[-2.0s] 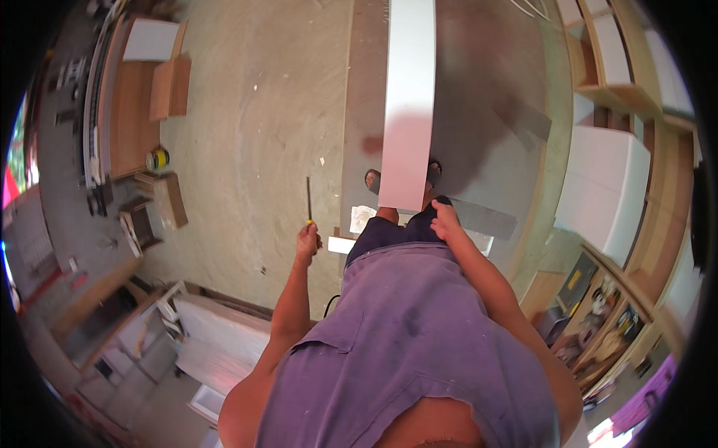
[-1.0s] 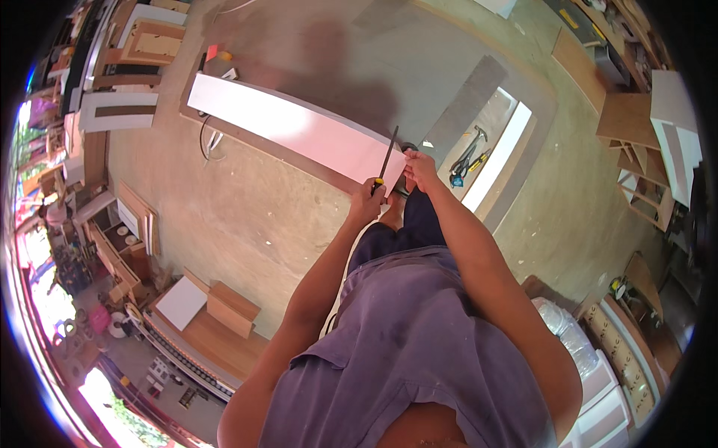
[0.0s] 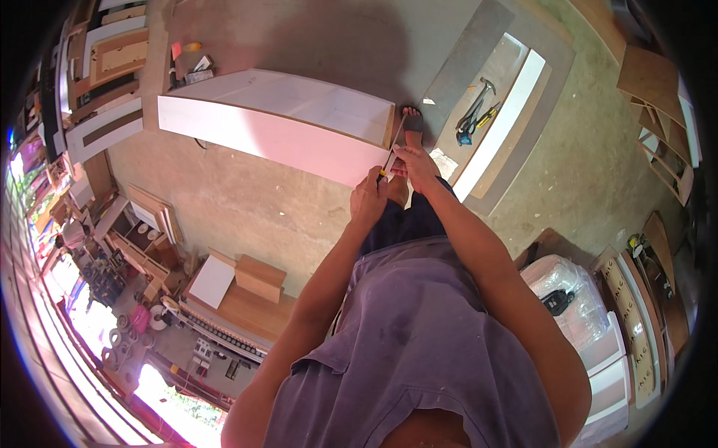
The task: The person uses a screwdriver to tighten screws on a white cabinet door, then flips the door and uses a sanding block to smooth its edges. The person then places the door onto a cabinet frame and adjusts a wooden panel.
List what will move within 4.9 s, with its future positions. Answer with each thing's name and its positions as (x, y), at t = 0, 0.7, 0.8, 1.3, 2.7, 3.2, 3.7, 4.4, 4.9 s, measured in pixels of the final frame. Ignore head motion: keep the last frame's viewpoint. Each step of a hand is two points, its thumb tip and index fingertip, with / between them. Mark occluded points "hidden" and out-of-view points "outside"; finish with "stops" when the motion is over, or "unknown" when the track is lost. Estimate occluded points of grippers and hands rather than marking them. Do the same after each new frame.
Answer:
metal file with yellow and black handle: (392, 150) (393, 147) (392, 148) (386, 154) (387, 150) (380, 165) (378, 172) (381, 166) (377, 178)
left hand: (384, 179)/(379, 167) (386, 180)/(379, 172) (386, 180)/(379, 174) (385, 174)/(375, 176) (380, 173)/(371, 174) (376, 186)/(368, 186) (371, 194)/(363, 196) (375, 189)/(367, 189) (373, 200)/(365, 201)
right hand: (395, 146)/(392, 152) (390, 145)/(392, 155) (389, 145)/(392, 156) (389, 141)/(393, 155) (397, 115)/(397, 111) (396, 126)/(396, 125) (393, 135)/(391, 132) (396, 131)/(393, 137) (391, 145)/(384, 156)

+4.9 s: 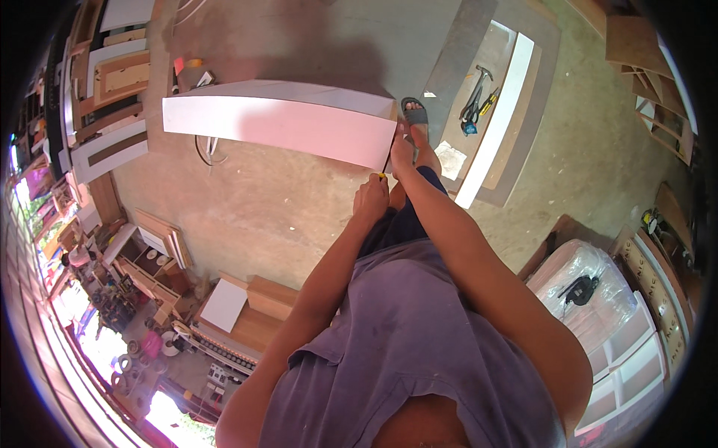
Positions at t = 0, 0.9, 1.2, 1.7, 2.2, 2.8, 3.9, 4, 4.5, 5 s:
metal file with yellow and black handle: (388, 158) (372, 198) (320, 209) (198, 220) (339, 156) (267, 112) (364, 164) (367, 158) stops
left hand: (386, 180)/(377, 183) (367, 214)/(360, 221) (345, 214)/(342, 219) (224, 215)/(222, 222) (327, 183)/(323, 179) (273, 141)/(271, 134) (380, 168)/(394, 160) (385, 163)/(398, 155) stops
right hand: (399, 126)/(393, 141) (389, 174)/(386, 176) (350, 218)/(352, 217) (399, 138)/(402, 136) (387, 144)/(382, 156) (378, 147)/(378, 132) (338, 141)/(328, 160) (340, 142)/(335, 160) (354, 156)/(355, 146) (359, 159)/(355, 143)

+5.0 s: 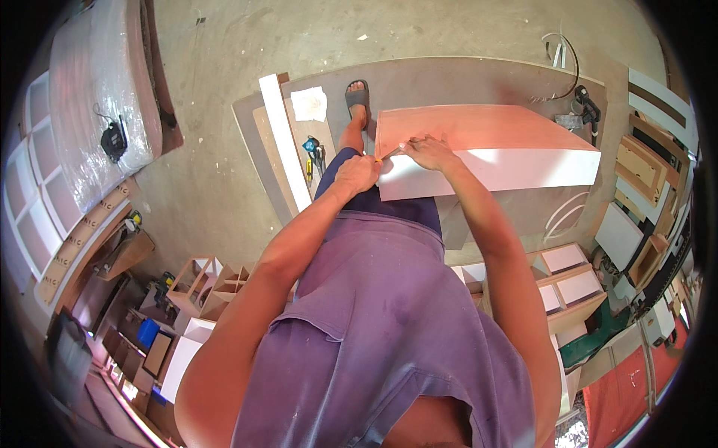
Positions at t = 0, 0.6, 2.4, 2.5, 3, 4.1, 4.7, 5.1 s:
metal file with yellow and black handle: (389, 155) (387, 158) (381, 161) (382, 165) (323, 143) hidden (497, 178) (569, 183)
left hand: (378, 165)/(370, 168) (376, 170)/(367, 173) (368, 172)/(363, 173) (369, 174)/(364, 174) (317, 156)/(313, 161) (325, 175)/(322, 177) (483, 199)/(475, 198) (561, 196)/(557, 196)
right hand: (401, 149)/(409, 146) (401, 147)/(409, 143) (395, 155)/(406, 150) (396, 153)/(408, 151) (376, 166)/(377, 155) (512, 186)/(526, 184) (454, 254)/(438, 247) (512, 260)/(506, 258)

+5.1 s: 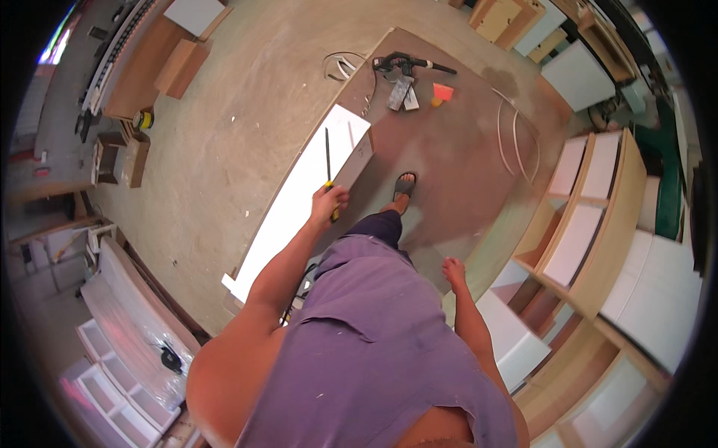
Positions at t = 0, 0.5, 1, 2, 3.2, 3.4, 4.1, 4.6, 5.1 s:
metal file with yellow and black handle: (329, 170) (349, 135) (349, 147) (381, 159) (374, 129) (375, 133) (376, 133) (376, 133) (405, 74)
left hand: (337, 186)/(340, 189) (356, 132)/(359, 132) (357, 140)/(359, 138) (387, 151)/(385, 148) (366, 114)/(366, 104) (364, 117)/(364, 107) (364, 118)/(365, 112) (369, 114)/(370, 107) (385, 67)/(386, 65)
right hand: (444, 257)/(444, 259) (509, 212)/(508, 218) (507, 61)/(508, 67) (346, 157)/(350, 168) (362, 142)/(352, 145) (362, 144)/(351, 146) (360, 145)/(351, 148) (358, 138)/(352, 151) (363, 124)/(367, 125)

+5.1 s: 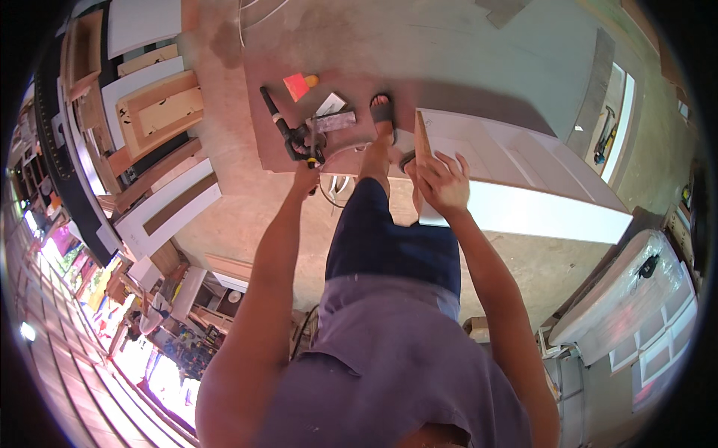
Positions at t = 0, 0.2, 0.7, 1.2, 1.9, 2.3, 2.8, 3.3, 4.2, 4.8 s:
metal file with yellow and black handle: (313, 148) (345, 129) (358, 80) stops
long dark gray sanding block: (333, 122) (333, 122) (338, 123) (343, 130) (444, 159) (514, 177) (543, 185) (548, 184) (450, 156) (477, 169)
left hand: (319, 168)/(315, 167) (345, 149)/(338, 144) (335, 115)/(335, 133) (338, 122)/(339, 125) (440, 174)/(453, 144) (514, 180)/(522, 159) (538, 187)/(545, 166) (534, 184)/(541, 161) (444, 166)/(457, 147) (491, 177)/(500, 157)
right hand: (424, 176)/(422, 170) (426, 186)/(429, 181) (435, 208)/(445, 201) (421, 189)/(427, 183) (524, 208)/(535, 222) (526, 203)/(535, 215) stops

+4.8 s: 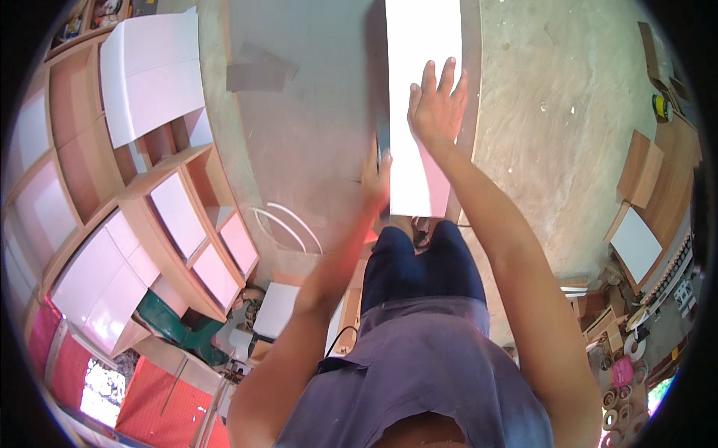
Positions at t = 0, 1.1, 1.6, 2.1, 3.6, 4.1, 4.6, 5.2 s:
long dark gray sanding block: (383, 162) outside outside outside outside outside outside outside
left hand: (388, 146)/(374, 127) outside outside outside outside unknown
right hand: (416, 86)/(431, 62) outside outside outside outside outside outside outside

